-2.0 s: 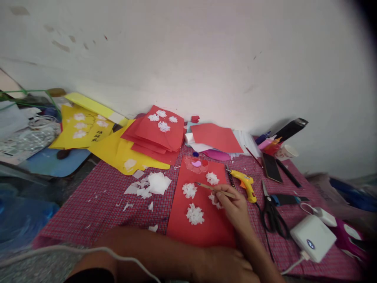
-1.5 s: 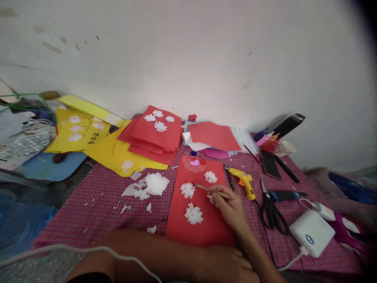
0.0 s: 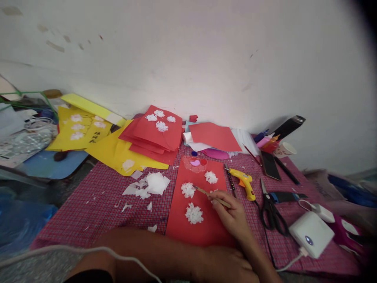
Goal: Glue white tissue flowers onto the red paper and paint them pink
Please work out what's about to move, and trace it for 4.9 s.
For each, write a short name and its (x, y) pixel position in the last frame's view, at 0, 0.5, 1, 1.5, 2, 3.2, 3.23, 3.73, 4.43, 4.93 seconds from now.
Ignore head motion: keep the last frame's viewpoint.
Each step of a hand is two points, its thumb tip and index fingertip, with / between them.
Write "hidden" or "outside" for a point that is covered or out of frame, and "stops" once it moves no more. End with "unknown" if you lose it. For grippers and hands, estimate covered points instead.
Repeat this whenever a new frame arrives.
wooden-handled paintbrush: (213, 197) (217, 198) (217, 198) (216, 201) (215, 201) (216, 166) (217, 167) (218, 190) (201, 191) (200, 194)
right hand: (215, 201)/(210, 199) (219, 202)/(215, 199) (220, 203)/(215, 200) (220, 205)/(215, 203) (219, 206)/(214, 204) (219, 169)/(217, 167) (219, 169)/(217, 167) (221, 190)/(218, 189) (202, 195)/(198, 193) (202, 196)/(198, 197)

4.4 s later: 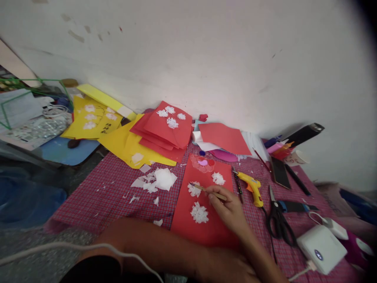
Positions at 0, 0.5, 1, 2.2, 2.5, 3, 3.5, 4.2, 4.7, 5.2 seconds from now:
wooden-handled paintbrush: (209, 191) (208, 194) (211, 191) (214, 198) (213, 198) (215, 195) (214, 198) (216, 197) (216, 200) (221, 204)
right hand: (210, 195)/(206, 193) (210, 197)/(206, 196) (211, 194)/(207, 192) (217, 201)/(213, 200) (216, 200)/(212, 200) (219, 198)/(215, 197) (217, 200)/(213, 199) (219, 201)/(215, 200) (219, 202)/(214, 201) (225, 209)/(221, 206)

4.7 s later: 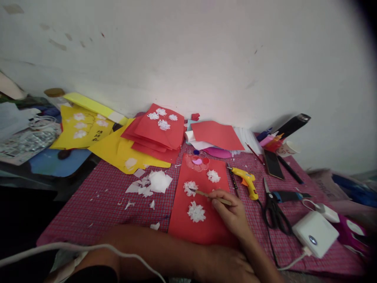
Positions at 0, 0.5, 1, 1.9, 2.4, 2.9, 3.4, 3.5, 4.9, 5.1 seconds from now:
wooden-handled paintbrush: (211, 197) (216, 201) (223, 172) (227, 174) (211, 195) (211, 197) (216, 196) (215, 197) (208, 203) (209, 203)
right hand: (214, 199)/(209, 199) (220, 206)/(216, 203) (226, 175)/(224, 173) (232, 177)/(231, 175) (215, 197)/(211, 197) (213, 198)/(210, 199) (219, 198)/(217, 198) (219, 199)/(216, 198) (209, 206)/(205, 209) (211, 206)/(207, 208)

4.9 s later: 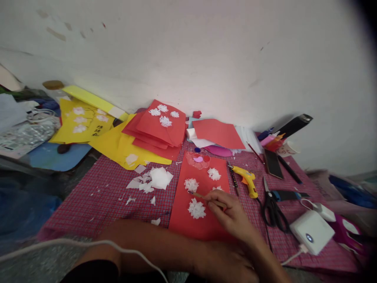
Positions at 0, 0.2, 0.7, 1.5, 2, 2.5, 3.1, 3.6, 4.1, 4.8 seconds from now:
wooden-handled paintbrush: (209, 200) (210, 201) (213, 199) (220, 194) (227, 185) (220, 163) (222, 191) (221, 193) (220, 192) (222, 197)
right hand: (210, 203)/(206, 206) (212, 203)/(208, 205) (216, 202)/(212, 203) (223, 197)/(218, 196) (228, 188)/(224, 186) (221, 166)/(219, 165) (225, 194)/(221, 192) (221, 195)/(218, 193) (221, 195)/(217, 193) (222, 199)/(218, 197)

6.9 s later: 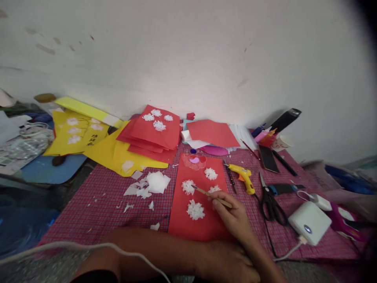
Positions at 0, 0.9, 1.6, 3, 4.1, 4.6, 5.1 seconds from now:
wooden-handled paintbrush: (211, 197) (211, 194) (211, 194) (208, 196) (217, 167) (221, 171) (206, 193)
right hand: (215, 202)/(210, 200) (214, 198)/(210, 197) (214, 197)/(210, 196) (210, 200)/(205, 198) (218, 169)/(216, 169) (223, 175)/(221, 173) (208, 195)/(204, 195)

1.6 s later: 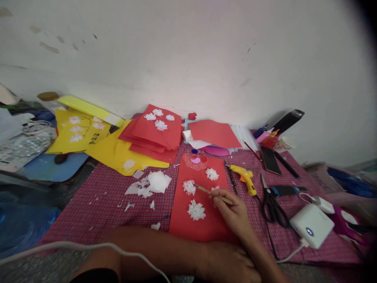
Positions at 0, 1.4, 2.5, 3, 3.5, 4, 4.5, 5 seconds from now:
wooden-handled paintbrush: (213, 194) (209, 196) (219, 167) (223, 172) (208, 193) (208, 195) (214, 198) (213, 193)
right hand: (216, 198)/(212, 196) (212, 200)/(207, 198) (220, 170)/(217, 169) (225, 175)/(223, 173) (210, 196)/(206, 195) (209, 198)/(205, 198) (218, 201)/(214, 199) (214, 196)/(210, 194)

